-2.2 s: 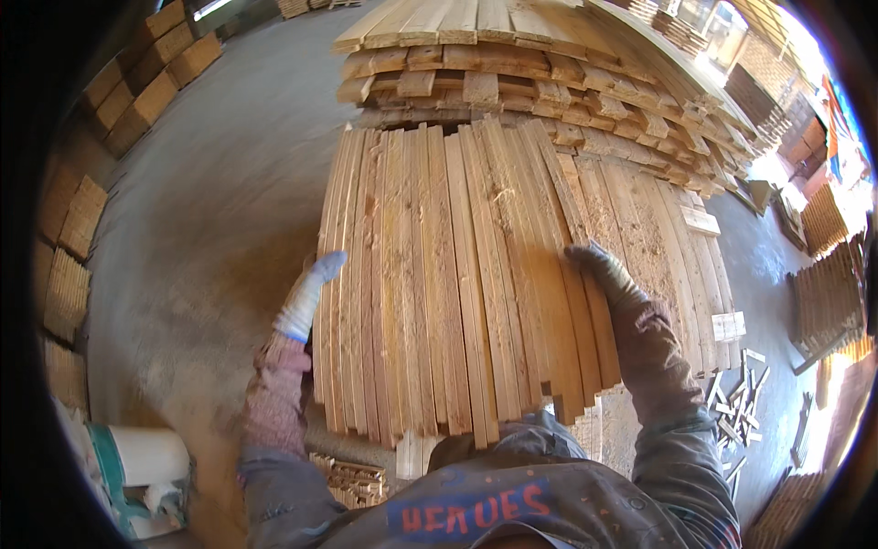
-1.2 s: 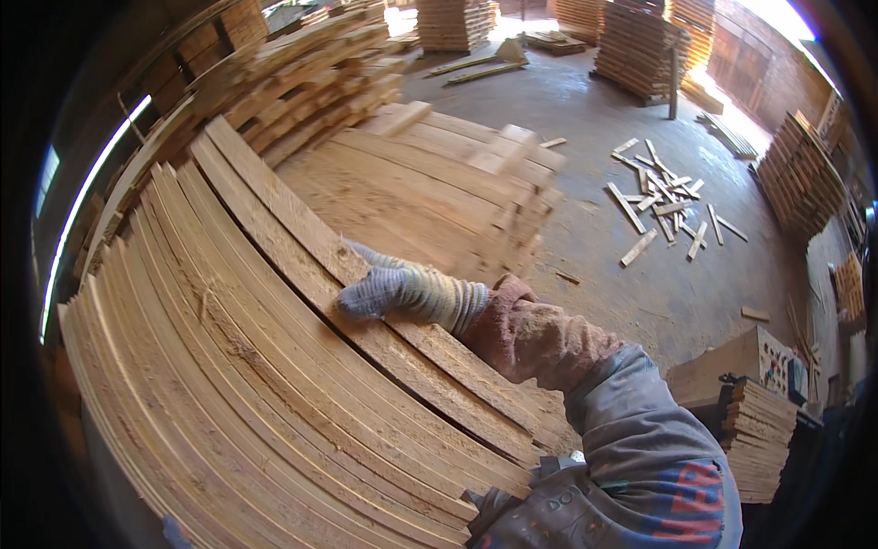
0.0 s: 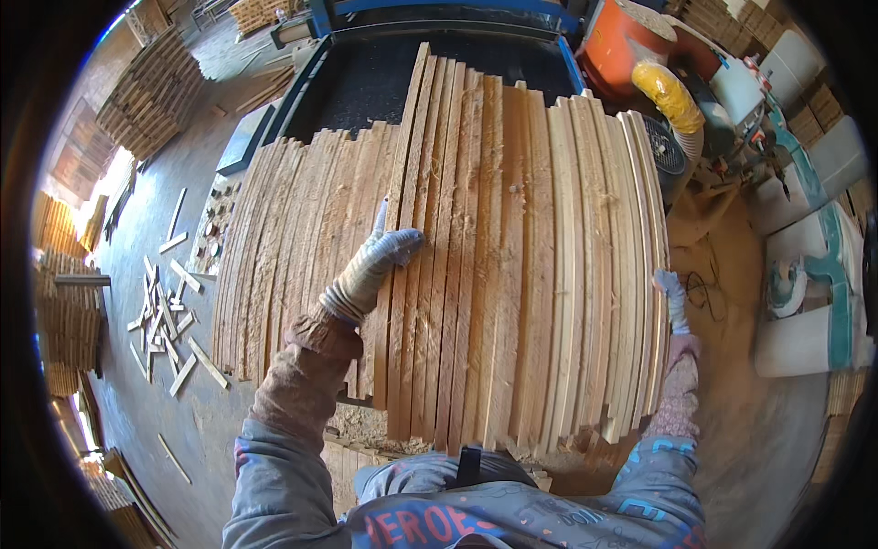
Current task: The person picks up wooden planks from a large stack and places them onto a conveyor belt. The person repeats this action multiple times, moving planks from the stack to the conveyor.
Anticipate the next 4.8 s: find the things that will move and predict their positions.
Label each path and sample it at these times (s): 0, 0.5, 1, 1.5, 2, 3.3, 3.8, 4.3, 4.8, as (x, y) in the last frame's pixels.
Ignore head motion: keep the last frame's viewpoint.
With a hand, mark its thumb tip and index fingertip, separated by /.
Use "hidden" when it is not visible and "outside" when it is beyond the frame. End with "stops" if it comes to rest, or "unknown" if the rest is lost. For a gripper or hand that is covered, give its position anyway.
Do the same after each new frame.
bundle of wooden planks: (521, 261) (498, 275) (438, 271) (423, 160) (423, 160) hidden hidden hidden hidden
left hand: (403, 232)/(389, 205) (389, 319)/(369, 271) (216, 254)/(215, 259) (212, 273)/(217, 288) (334, 507)/(335, 511) unknown
right hand: (644, 275)/(639, 270) (592, 246)/(598, 255) (533, 256)/(538, 246) (443, 354)/(460, 334) (448, 332)/(447, 305) unknown

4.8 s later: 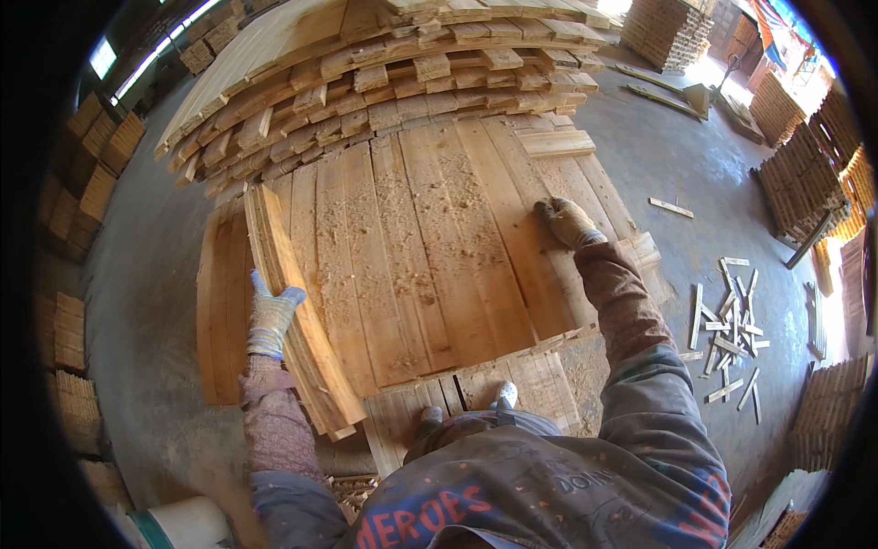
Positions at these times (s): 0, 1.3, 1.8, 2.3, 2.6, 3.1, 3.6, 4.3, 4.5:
small stack of wooden planks: (222, 302) (222, 302) (222, 302) (207, 313) (217, 319) (230, 317) (221, 314) hidden hidden
small stack of wooden planks: hidden (436, 228) (458, 243) (403, 256) (374, 265) (338, 281) (405, 298) hidden hidden
left hand: (300, 292)/(256, 271) (560, 232)/(513, 196) (297, 255)/(292, 237) (196, 308)/(200, 307) (212, 311)/(217, 305) (225, 305)/(240, 305) (202, 322)/(216, 312) (519, 232)/(449, 192) (470, 228)/(439, 228)
right hand: (543, 203)/(556, 201) (558, 236)/(579, 198) (440, 217)/(463, 207) (398, 225)/(402, 234) (383, 235)/(389, 238) (341, 252)/(357, 249) (422, 253)/(416, 241) (585, 220)/(620, 175) (596, 229)/(626, 195)

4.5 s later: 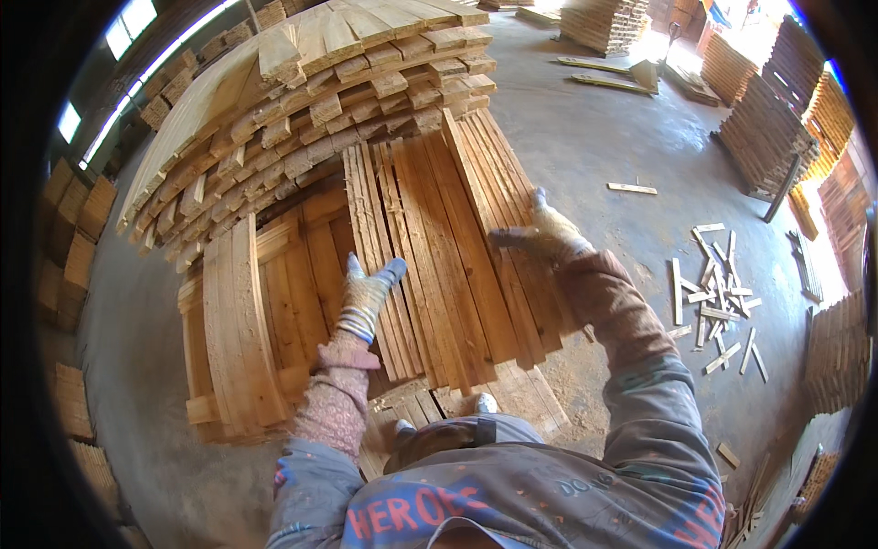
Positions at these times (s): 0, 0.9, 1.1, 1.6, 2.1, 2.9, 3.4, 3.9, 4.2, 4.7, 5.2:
bundle of wooden planks: (453, 247) (313, 286) (313, 286) (313, 286) (447, 246) (457, 253) (500, 326) outside outside outside outside
few wooden planks: (240, 323) (241, 331) (220, 344) (279, 320) (357, 270) hidden hidden hidden hidden hidden hidden
wooden plank: hidden (258, 324) (263, 322) (370, 285) (565, 226) hidden hidden hidden hidden hidden hidden
left hand: (383, 252)/(365, 254) (225, 331)/(220, 330) (211, 327)/(225, 322) (265, 336)/(265, 310) (371, 272)/(345, 240) (343, 271)/(357, 270) (339, 241)/(353, 225) (576, 509)/(593, 498) outside outside outside/(573, 543)
right hand: (500, 234)/(542, 190) (261, 295)/(292, 267) (259, 306)/(272, 306) (398, 283)/(410, 259) (566, 218)/(572, 210) (538, 199)/(552, 186) (610, 399)/(656, 342) outside outside outside outside

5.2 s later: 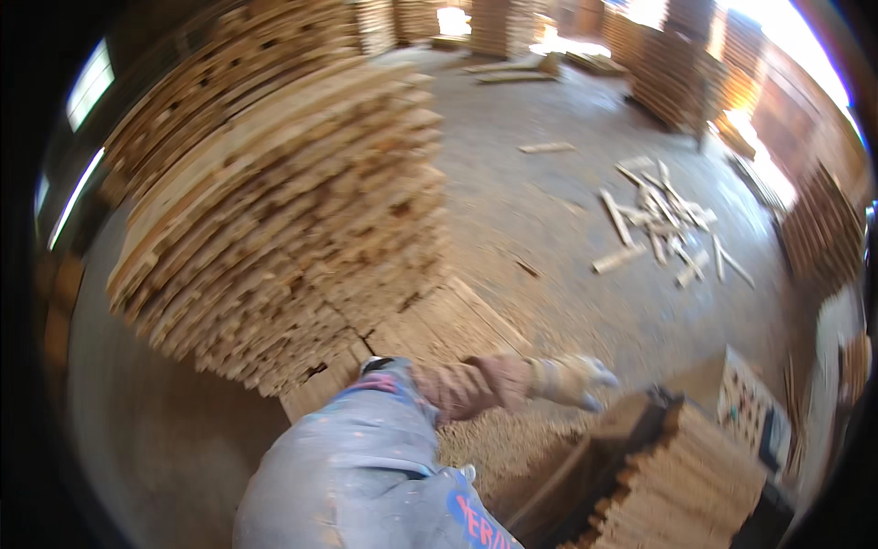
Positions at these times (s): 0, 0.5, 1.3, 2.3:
wooden spacer planks: hidden (178, 209) (194, 160) (211, 170)
wooden spacer planks: hidden (297, 121) (285, 96) (233, 158)
left hand: (594, 407)/(612, 379) (178, 241)/(170, 204) (183, 181)/(184, 157) (223, 142)/(199, 152)
right hand: outside (361, 138)/(336, 98) (316, 87)/(302, 77) (225, 146)/(240, 145)

